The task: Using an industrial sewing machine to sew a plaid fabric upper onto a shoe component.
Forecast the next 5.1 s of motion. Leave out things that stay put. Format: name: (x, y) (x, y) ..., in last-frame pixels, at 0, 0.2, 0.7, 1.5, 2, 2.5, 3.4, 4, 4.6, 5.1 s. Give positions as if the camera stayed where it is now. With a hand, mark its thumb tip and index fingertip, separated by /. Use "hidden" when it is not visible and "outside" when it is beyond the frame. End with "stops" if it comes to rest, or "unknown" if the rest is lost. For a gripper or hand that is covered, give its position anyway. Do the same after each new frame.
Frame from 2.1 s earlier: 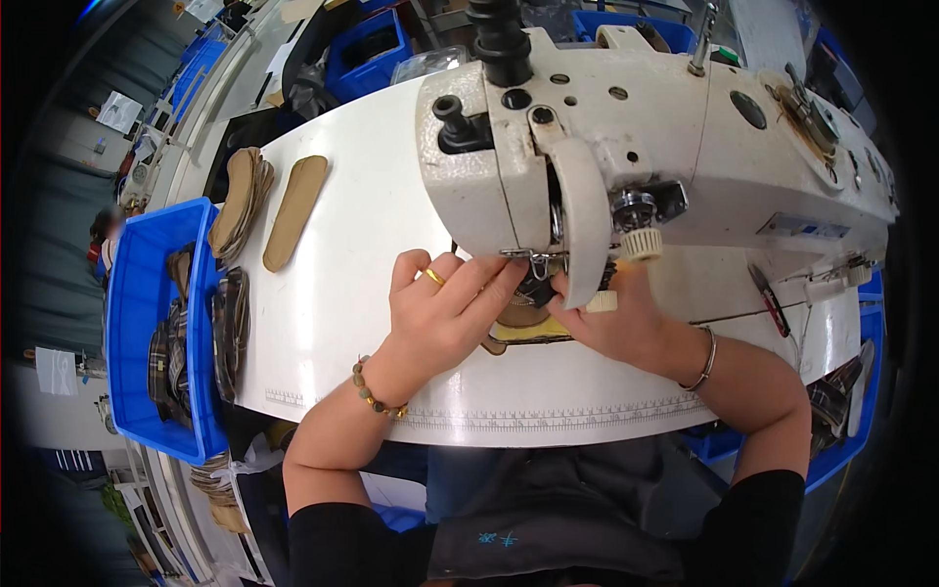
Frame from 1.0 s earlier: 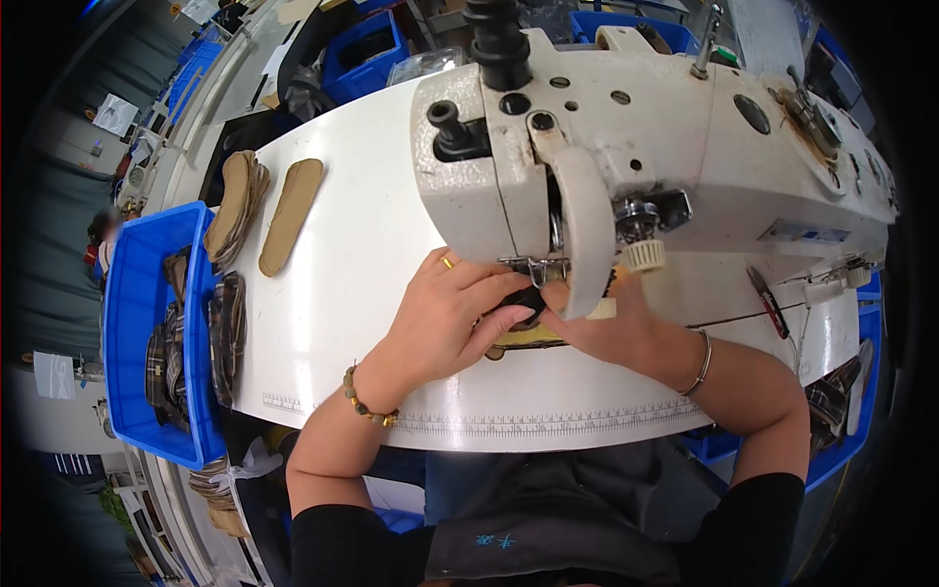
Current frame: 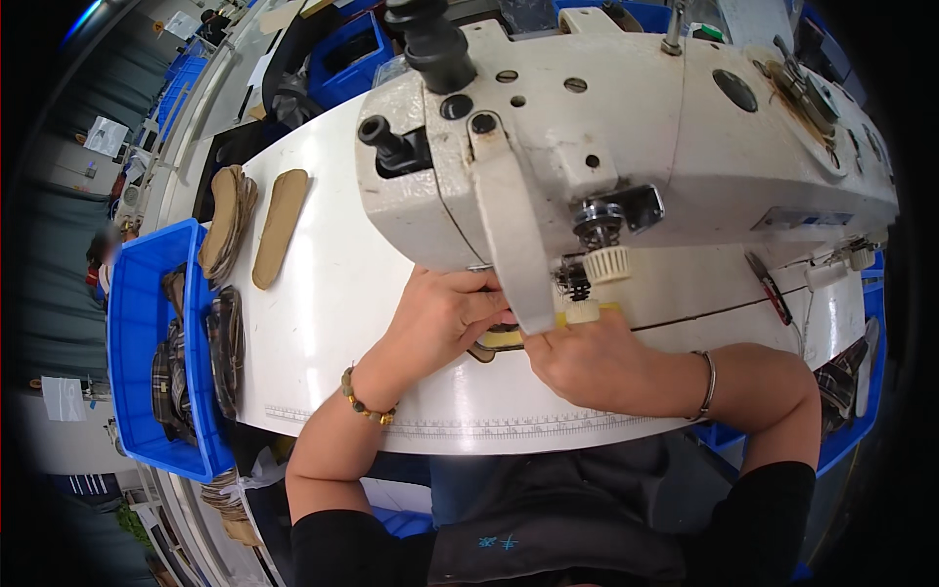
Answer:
plaid fabric shoe upper with tan insole: (500, 305) (497, 300) (485, 286) (500, 290) (501, 288) (502, 288) (499, 284) (495, 281) (387, 257) (385, 262)
left hand: (506, 320)/(518, 298) (506, 304)/(513, 285) (499, 289)/(503, 258) (507, 299)/(513, 273) (508, 293)/(511, 267) (505, 288)/(506, 268) (505, 273)/(498, 237) (499, 273)/(498, 236) (502, 274)/(492, 244) (505, 263)/(483, 247)
right hand: (548, 351)/(547, 339) (548, 331)/(541, 314) (546, 331)/(529, 306) (550, 308)/(538, 288) (552, 318)/(544, 303) (551, 321)/(539, 297) (559, 321)/(531, 288) (554, 322)/(527, 290) (550, 328)/(550, 322) (542, 331)/(516, 304)

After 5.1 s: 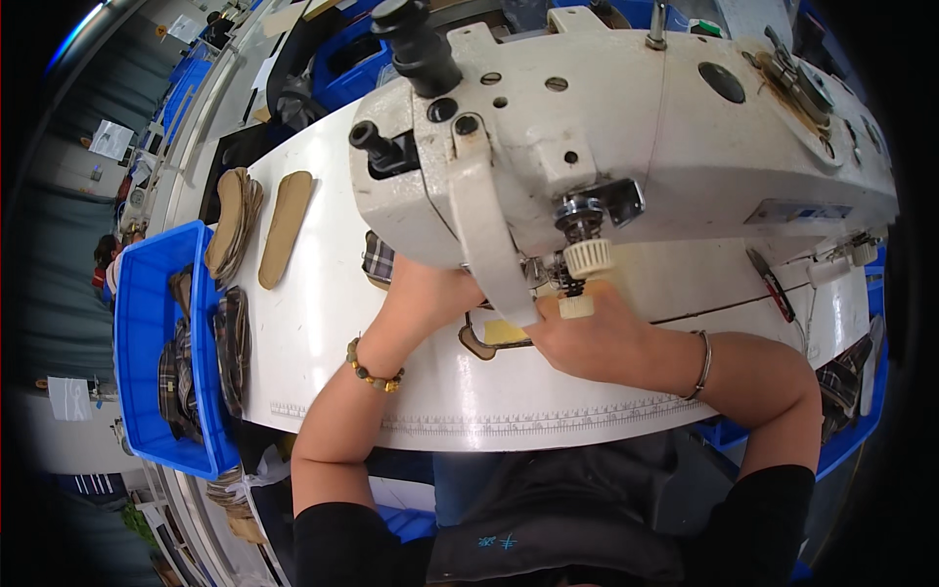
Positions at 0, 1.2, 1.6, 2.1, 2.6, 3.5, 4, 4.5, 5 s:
plaid fabric shoe upper with tan insole: (387, 261) (387, 289) (390, 299) (391, 299) (391, 294) (486, 302) (453, 309) (443, 311) (483, 325)
left hand: (506, 261)/(484, 245) (480, 261)/(469, 259) (502, 259)/(486, 252) (474, 311)/(507, 292) (475, 299)/(496, 280) (476, 303)/(496, 277) (476, 295)/(496, 279) (487, 305)/(508, 289) (487, 303)/(496, 288)
right hand: (543, 329)/(518, 302) (537, 327)/(536, 313) (545, 330)/(538, 318) (550, 338)/(553, 335) (546, 334)/(549, 329) (538, 341)/(540, 334) (547, 328)/(530, 305) (542, 343)/(522, 315) (539, 332)/(520, 310)

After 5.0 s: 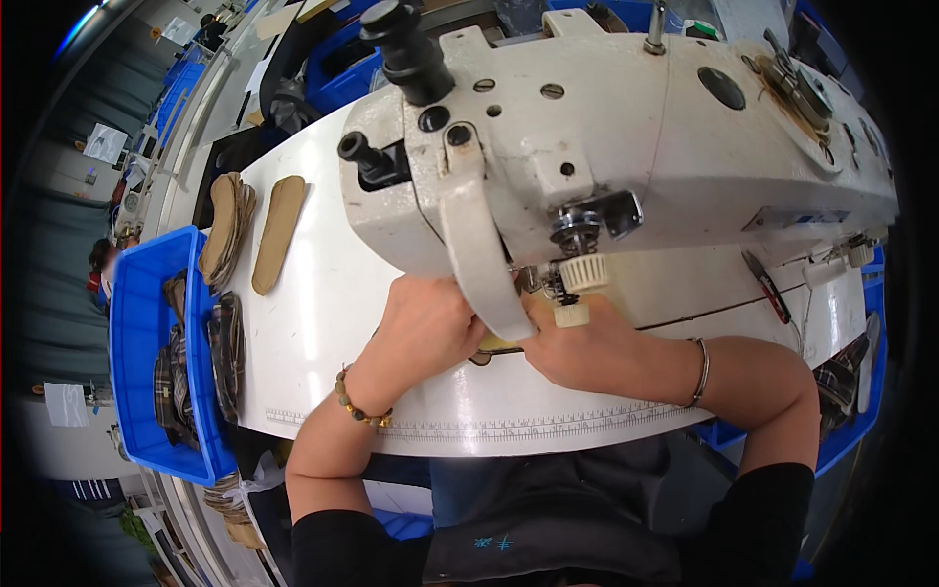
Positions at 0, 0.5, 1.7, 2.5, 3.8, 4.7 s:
plaid fabric shoe upper with tan insole: (478, 330) (482, 337) (468, 358) (478, 366) (488, 348) (496, 335)
left hand: (482, 308)/(491, 293) (483, 308)/(501, 286) (485, 299)/(487, 290) (499, 302)/(503, 290) (481, 335)/(490, 323) (499, 365)/(521, 346)
right hand: (535, 336)/(515, 315) (530, 342)/(519, 329) (529, 342)/(520, 330) (523, 362)/(528, 350) (538, 369)/(533, 346) (548, 418)/(549, 389)

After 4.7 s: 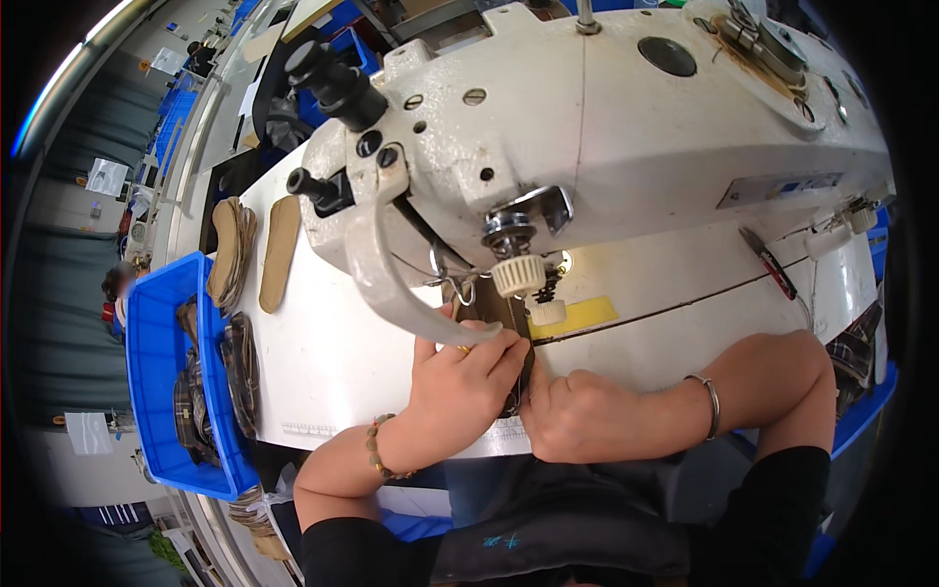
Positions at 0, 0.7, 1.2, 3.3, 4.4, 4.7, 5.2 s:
plaid fabric shoe upper with tan insole: (496, 335) (498, 319) (493, 299) (488, 307) (426, 274) (416, 276) (412, 279)
left hand: (501, 364)/(520, 343) (500, 329)/(510, 318) (493, 340)/(509, 328) (484, 311)/(494, 298) (493, 303)/(500, 295) (494, 298)/(491, 293) (494, 308)/(492, 292)
right hand: (554, 414)/(553, 385) (548, 368)/(542, 344) (548, 367)/(543, 342) (545, 341)/(528, 320) (542, 333)/(524, 312) (542, 328)/(523, 309) (529, 320)/(523, 311)

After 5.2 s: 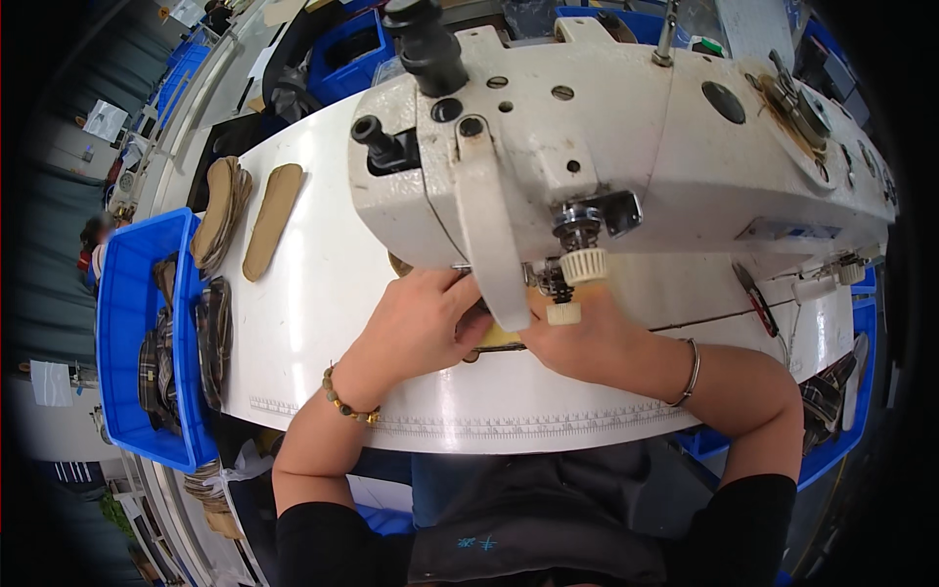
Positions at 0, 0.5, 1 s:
plaid fabric shoe upper with tan insole: (408, 266) (422, 249) (413, 239)
left hand: (487, 306)/(487, 290) (462, 309)/(486, 274) (480, 303)/(488, 278)
right hand: (518, 323)/(514, 313) (534, 309)/(554, 308) (532, 305)/(529, 288)

